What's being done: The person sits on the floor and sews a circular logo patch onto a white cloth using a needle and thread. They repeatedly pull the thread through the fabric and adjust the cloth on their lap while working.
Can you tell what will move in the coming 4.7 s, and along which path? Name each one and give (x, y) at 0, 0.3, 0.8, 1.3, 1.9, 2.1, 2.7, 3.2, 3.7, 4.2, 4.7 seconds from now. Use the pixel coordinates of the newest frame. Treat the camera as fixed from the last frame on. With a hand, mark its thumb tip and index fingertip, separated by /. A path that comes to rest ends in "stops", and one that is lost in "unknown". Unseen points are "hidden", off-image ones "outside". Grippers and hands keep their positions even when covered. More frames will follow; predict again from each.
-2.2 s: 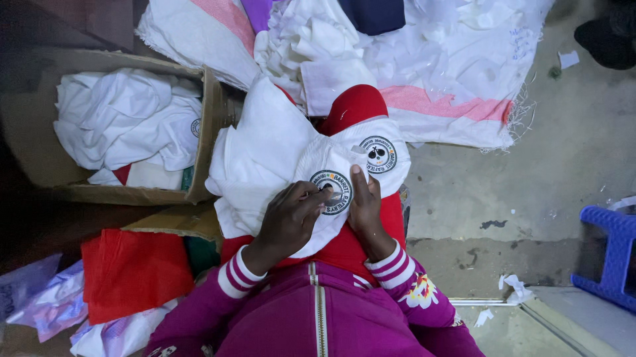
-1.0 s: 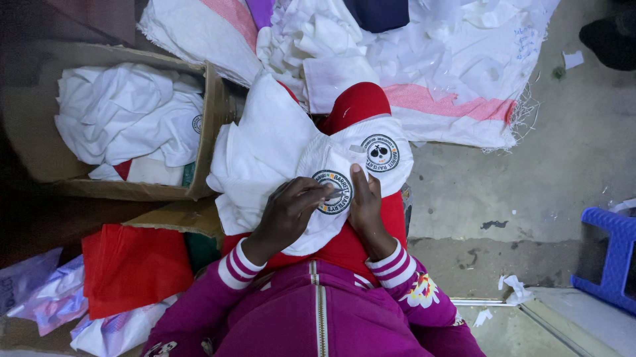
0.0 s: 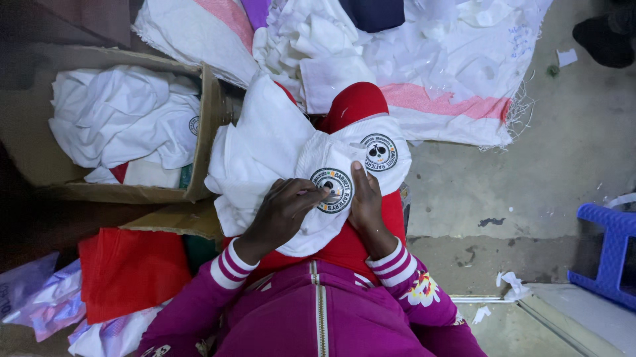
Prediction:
small pink thread snips: (325, 193) (325, 194) (308, 199) (299, 184) (298, 184) (299, 184) (298, 184) (294, 182) (300, 185) (302, 190) (303, 192)
left hand: (316, 207)/(330, 197) (315, 207)/(328, 200) (322, 216)/(320, 185) (303, 202)/(315, 190) (307, 201)/(318, 191) (304, 201)/(314, 191) (305, 201)/(316, 195) (303, 198)/(313, 190) (305, 197)/(313, 190) (306, 202)/(315, 194) (310, 211)/(319, 198)
right hand: (356, 166)/(336, 178) (358, 173)/(340, 185) (325, 194)/(324, 176) (335, 184)/(334, 164) (336, 189)/(333, 169) (340, 189)/(337, 169) (334, 190)/(329, 171) (331, 189)/(326, 170) (332, 190)/(326, 172) (338, 188)/(334, 172) (335, 186)/(330, 178)

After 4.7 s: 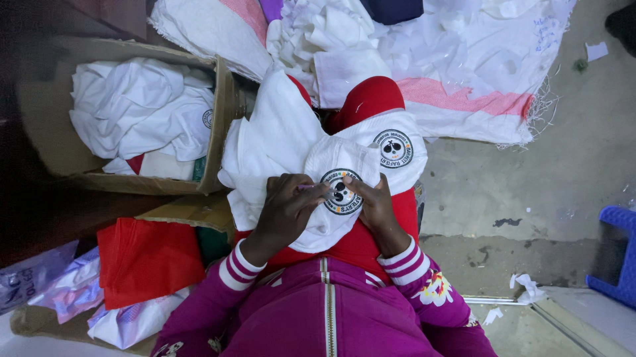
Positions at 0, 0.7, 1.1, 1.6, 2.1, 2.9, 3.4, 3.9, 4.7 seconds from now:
left hand: (321, 206)/(330, 193) (324, 201)/(334, 190) (326, 201)/(334, 189) (310, 190)/(317, 175) (314, 198)/(321, 183) (318, 197)/(326, 186) (314, 197)/(322, 186) (319, 196)/(326, 184) (311, 188)/(318, 174)
right hand: (347, 181)/(342, 173) (344, 180)/(338, 168) (346, 183)/(339, 168) (354, 183)/(350, 159) (359, 183)/(354, 162) stops

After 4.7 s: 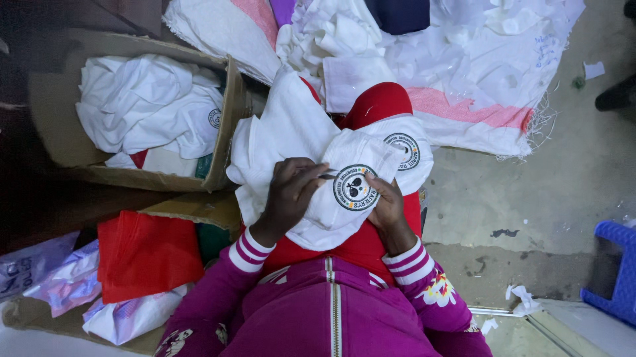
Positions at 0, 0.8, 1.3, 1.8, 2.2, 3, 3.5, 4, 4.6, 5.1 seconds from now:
small pink thread snips: (324, 174) (362, 212) hidden hidden hidden hidden hidden hidden (359, 188) (363, 168)
left hand: (322, 185)/(330, 172) (366, 206)/(378, 180) (353, 191)/(360, 191) (325, 159)/(330, 159) (371, 204)/(372, 202) (352, 177)/(353, 164) (357, 167)/(348, 173) (370, 181)/(355, 157) (383, 201)/(383, 168) (369, 171)/(365, 164)
right hand: (368, 179)/(360, 163) (367, 180)/(379, 157) (394, 166)/(365, 156) (391, 172)/(367, 164) (399, 164)/(370, 156) (394, 161)/(362, 156) (392, 163)/(359, 159) (385, 172)/(364, 159) (409, 158)/(365, 157) (393, 162)/(362, 165)

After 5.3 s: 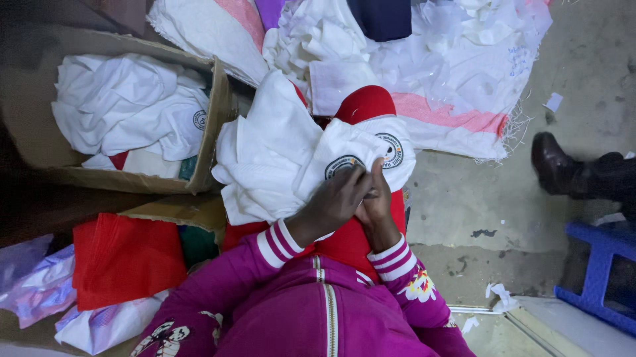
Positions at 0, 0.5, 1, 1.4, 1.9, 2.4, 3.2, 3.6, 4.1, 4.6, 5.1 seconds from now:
small pink thread snips: (345, 170) (334, 174) (322, 178) hidden hidden hidden (318, 185) (308, 170) hidden hidden hidden
left hand: (367, 197)/(372, 186) (365, 198)/(380, 190) (339, 192)/(346, 173) (340, 226)/(336, 227) (341, 200)/(331, 173) (324, 214)/(333, 203) (322, 198)/(327, 178) (314, 179)/(320, 149) (346, 206)/(349, 200) (333, 231)/(355, 217) (349, 203)/(343, 174)
right hand: (387, 164)/(354, 174) (384, 161)/(353, 161) (385, 157)/(354, 148) (381, 157)/(357, 152) (366, 158)/(354, 155) (360, 156)/(354, 153) (367, 160)/(356, 159) (375, 167)/(362, 149) (373, 171)/(363, 152) (380, 173)/(359, 162) (360, 172)/(360, 163)

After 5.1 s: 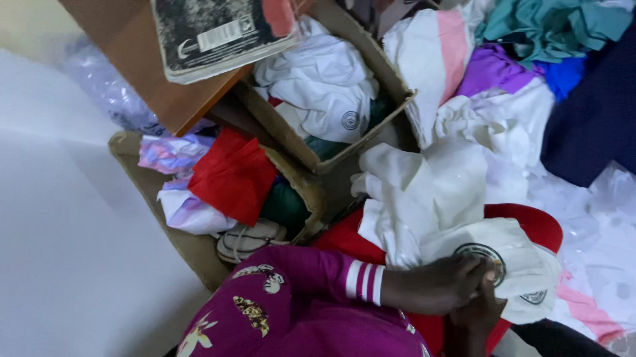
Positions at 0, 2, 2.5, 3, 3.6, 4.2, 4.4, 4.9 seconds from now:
white garment with round logo: (452, 233) hidden hidden (444, 216) (449, 228) (456, 239) (437, 260) (459, 210)
red fabric bag: (233, 177) (167, 146) (244, 169) stops
white, pink and blue patterned plastic bag: (181, 188) (155, 197) (252, 194) stops
clear plastic bag of supplies: hidden hidden (166, 161) (166, 161) (123, 140) (321, 200) (618, 270) outside
left hand: (480, 301)/(497, 274) (76, 155)/(84, 163) (213, 197)/(213, 196) (194, 195)/(184, 193) (121, 134)/(110, 144) (385, 160)/(370, 110) (553, 301)/(594, 203) outside

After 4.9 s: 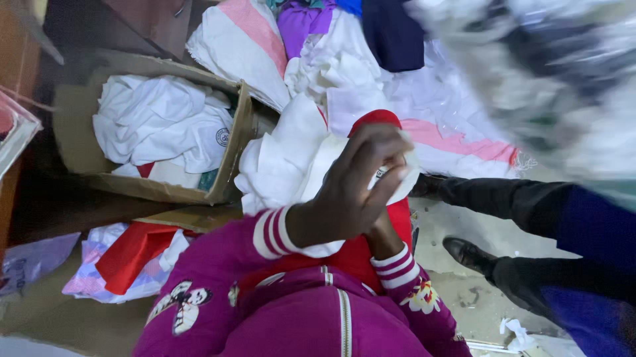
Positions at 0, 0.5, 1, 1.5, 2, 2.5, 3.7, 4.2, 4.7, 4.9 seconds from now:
white garment with round logo: (303, 164) (312, 173) (324, 180) (322, 176) (320, 171) (320, 167) (323, 176) (319, 166) (330, 178) (317, 170)
small pink thread snips: (339, 197) (341, 189) (318, 151) (291, 162) (326, 183) (318, 178) (291, 176) (349, 180) (304, 140) hidden
left hand: (407, 175)/(412, 149) (346, 203)/(343, 184) (320, 172)/(315, 161) (293, 176)/(291, 150) (338, 191)/(336, 174) (315, 184)/(326, 179) (312, 167)/(317, 146) (363, 190)/(362, 170) (324, 149)/(326, 151) (351, 212)/(357, 216)
right hand: (346, 185)/(344, 174) (380, 173)/(350, 166) (382, 174)/(352, 170) (383, 178)/(363, 164) (360, 196)/(359, 175) (355, 188)/(354, 165) (380, 177)/(366, 160) (390, 179)/(366, 162) (391, 180)/(371, 169) (397, 181)/(375, 170)

